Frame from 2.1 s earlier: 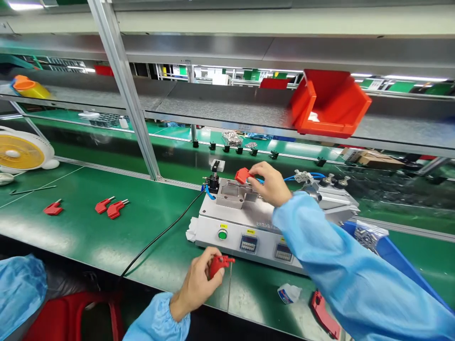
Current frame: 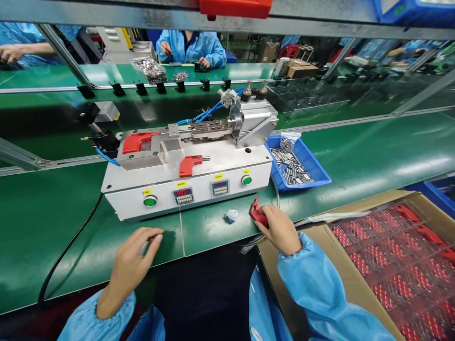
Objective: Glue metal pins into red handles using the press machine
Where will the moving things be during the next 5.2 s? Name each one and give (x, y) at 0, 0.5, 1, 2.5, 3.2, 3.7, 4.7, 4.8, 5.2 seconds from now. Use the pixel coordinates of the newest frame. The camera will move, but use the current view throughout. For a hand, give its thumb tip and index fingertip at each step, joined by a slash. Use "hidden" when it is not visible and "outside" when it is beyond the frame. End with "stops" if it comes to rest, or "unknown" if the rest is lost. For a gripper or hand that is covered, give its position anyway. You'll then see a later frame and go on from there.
red plastic handle: (258, 215) (210, 241) (194, 238) (190, 243) (190, 243) (190, 243) (177, 239) (177, 237) (176, 242)
small white glue bottle: (231, 216) (231, 216) (230, 215) (221, 233) (222, 233) (227, 229) (229, 218) stops
left hand: (159, 235)/(163, 234) (207, 253)/(216, 239) (191, 228)/(197, 238) (192, 235)/(193, 245) (191, 234)/(193, 246) (192, 236)/(186, 250) (184, 233)/(182, 225) (184, 233)/(183, 223) (177, 235)/(175, 226)
right hand: (258, 215)/(261, 215) (216, 251)/(214, 256) (225, 216)/(228, 210) (215, 231)/(216, 233) (216, 231)/(217, 234) (222, 229)/(222, 229) (278, 195)/(272, 191) (265, 186)/(260, 182) (277, 140)/(276, 144)

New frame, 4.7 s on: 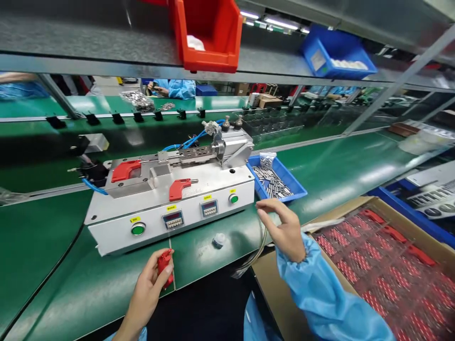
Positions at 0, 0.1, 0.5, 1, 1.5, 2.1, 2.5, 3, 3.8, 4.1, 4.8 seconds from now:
red plastic handle: (126, 170) (126, 170) (126, 170) (126, 170) (126, 170) (126, 170) (126, 160) (158, 151) (185, 174) stops
red plastic handle: (166, 266) (165, 264) (164, 270) (166, 270) (168, 264) (164, 256) stops
metal pin: hidden hidden hidden hidden (254, 168) (152, 149) hidden hidden (150, 148) hidden hidden
right hand: (259, 209)/(255, 206) (248, 202)/(243, 199) (255, 161)/(255, 164) (271, 179)/(271, 177) (256, 167)/(253, 164) (157, 147)/(153, 151) (144, 152)/(138, 156) (164, 147)/(169, 147) (154, 158)/(151, 158) (138, 150)/(154, 150) (153, 147)/(147, 151)

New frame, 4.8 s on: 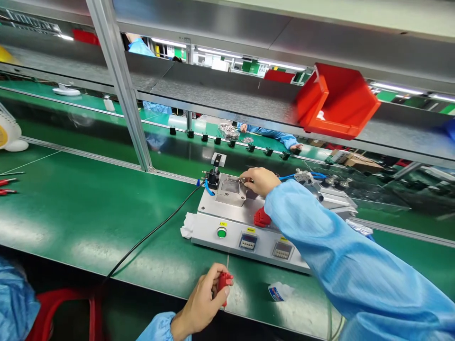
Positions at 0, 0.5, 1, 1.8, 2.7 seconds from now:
red plastic handle: (225, 283) (222, 277) (241, 180) (234, 188) (234, 188)
left hand: (227, 285)/(228, 277) (224, 276)/(228, 270) (235, 180)/(232, 179) (230, 211)/(227, 210) (260, 230)/(260, 216)
right hand: (247, 181)/(239, 181) (274, 185)/(264, 187) (310, 246)/(297, 247) (326, 258)/(319, 248) (293, 283)/(296, 297)

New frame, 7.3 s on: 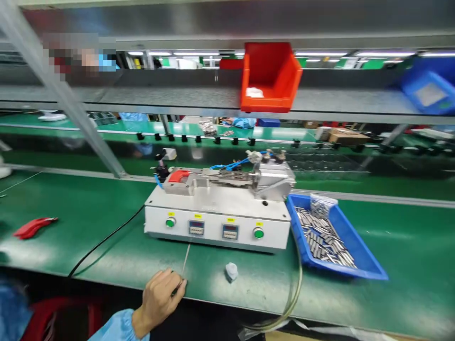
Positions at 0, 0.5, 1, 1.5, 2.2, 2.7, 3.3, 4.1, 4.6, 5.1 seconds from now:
red plastic handle: hidden hidden (195, 284) (188, 278) (182, 272) stops
small white glue bottle: (231, 272) (231, 272) (231, 272) (226, 269) (228, 289) (221, 284) (219, 283) (214, 282) (213, 282) (215, 273)
left hand: (180, 277)/(175, 293) (206, 293)/(208, 290) (194, 291)/(197, 286) (191, 268)/(189, 279) (187, 263)/(186, 273) stops

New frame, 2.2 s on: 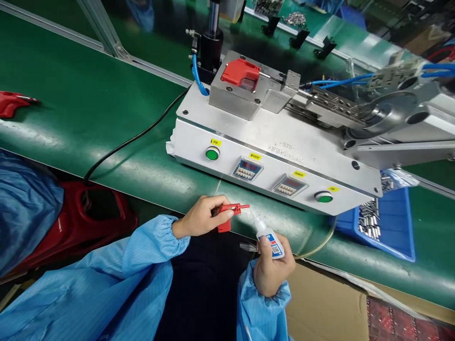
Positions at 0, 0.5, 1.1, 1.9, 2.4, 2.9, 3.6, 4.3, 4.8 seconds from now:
red plastic handle: (226, 215) (225, 215) (226, 215) (225, 215) (226, 216) (225, 216) (224, 226) stops
small white glue bottle: (269, 241) (268, 238) (267, 239) (266, 238) (265, 239) (276, 237) (271, 234) (275, 230) (278, 229)
left hand: (234, 210)/(227, 215) (234, 210)/(225, 216) (235, 210)/(226, 215) (233, 211)/(226, 216) (234, 212)/(228, 215) (232, 211)/(227, 216) (229, 219)/(224, 224) stops
right hand: (264, 233)/(260, 235) (260, 229)/(259, 234) (260, 229)/(258, 234) (259, 230)/(257, 234) (259, 233)/(257, 237) (274, 234)/(268, 233) (260, 230)/(262, 222) (260, 225)/(263, 218) (341, 260)/(332, 248)

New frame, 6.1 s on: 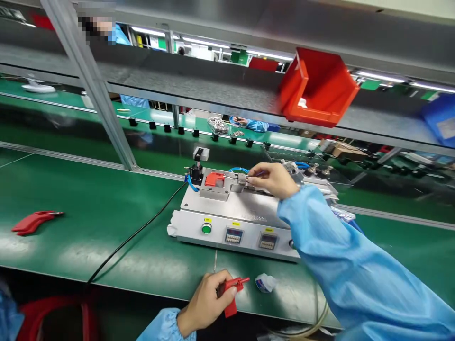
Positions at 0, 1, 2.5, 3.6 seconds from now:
red plastic handle: (214, 178) (214, 178) (213, 172) (242, 205)
red plastic handle: (231, 294) (234, 295) (233, 290) (221, 170)
metal pin: (245, 177) (227, 173) hidden hidden
left hand: (235, 285)/(230, 295) (235, 293)/(231, 294) (235, 284)/(233, 289) (214, 175)/(219, 165)
right hand: (242, 178)/(249, 179) (233, 173)/(228, 175) (221, 169)/(219, 170) (301, 263)/(291, 256)

